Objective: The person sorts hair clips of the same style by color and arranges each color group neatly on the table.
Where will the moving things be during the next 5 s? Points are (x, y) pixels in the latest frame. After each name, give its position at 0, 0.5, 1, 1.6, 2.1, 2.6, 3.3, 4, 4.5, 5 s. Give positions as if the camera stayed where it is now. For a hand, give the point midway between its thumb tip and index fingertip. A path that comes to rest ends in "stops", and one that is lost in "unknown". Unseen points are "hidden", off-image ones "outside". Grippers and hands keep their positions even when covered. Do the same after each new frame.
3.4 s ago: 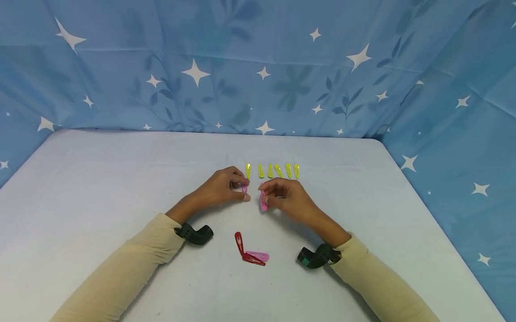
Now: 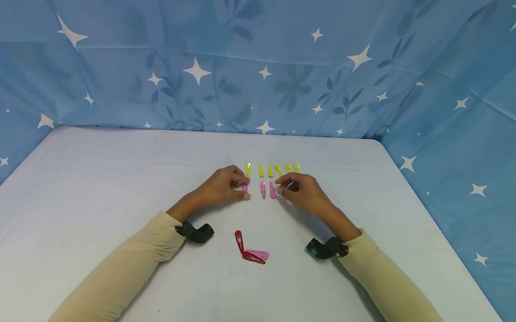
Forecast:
pink hair clip: (258, 254) (258, 254) (258, 254) (258, 254) (258, 254) (258, 254) (258, 253) (258, 247) (259, 238) (264, 223)
right hand: (282, 189) (278, 199) (270, 214) (263, 231) (259, 240) (258, 250) (258, 253) (258, 245) (256, 236) (264, 220)

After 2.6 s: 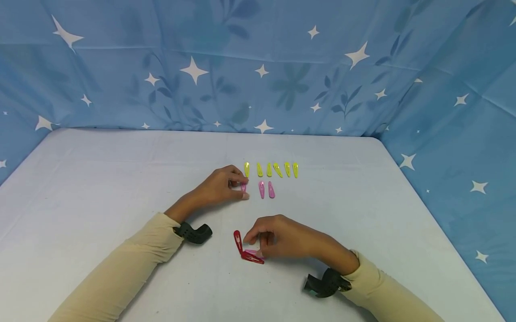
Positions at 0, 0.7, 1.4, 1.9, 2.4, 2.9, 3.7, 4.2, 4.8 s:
pink hair clip: (254, 253) (256, 253) (257, 247) (258, 238) (262, 223) (272, 210) (285, 194) (283, 191) (282, 190)
right hand: (256, 250) (256, 253) (256, 245) (254, 235) (262, 220) (273, 205) (286, 189) (285, 186) (284, 185)

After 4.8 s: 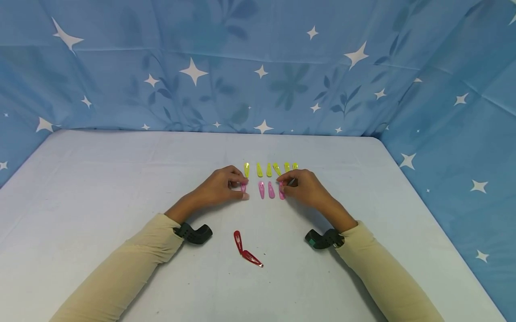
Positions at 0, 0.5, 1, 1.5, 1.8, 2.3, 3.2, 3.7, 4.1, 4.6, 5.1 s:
left hand: (252, 191) (253, 191) (254, 188) (253, 182) (254, 182) (246, 210) (245, 232) (243, 235) (242, 238) (244, 235) (242, 229)
right hand: (283, 186) (283, 186) (284, 183) (279, 184) (269, 196) (258, 226) (252, 251) (249, 252) (249, 258) (250, 259) (251, 253)

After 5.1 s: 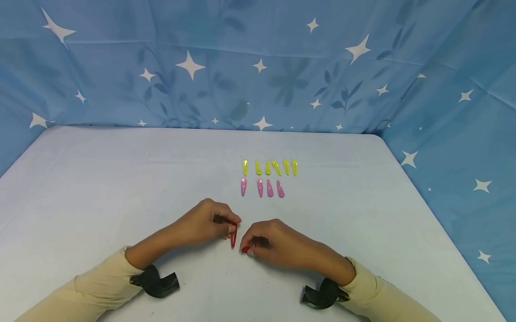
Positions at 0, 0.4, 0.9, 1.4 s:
red hair clip: (233, 237) (234, 233) (240, 221) (244, 213)
red hair clip: (247, 250) (255, 234) (263, 215) (263, 215)
left hand: (240, 229) (240, 226) (248, 216) (250, 207)
right hand: (249, 253) (254, 231) (263, 212) (266, 211)

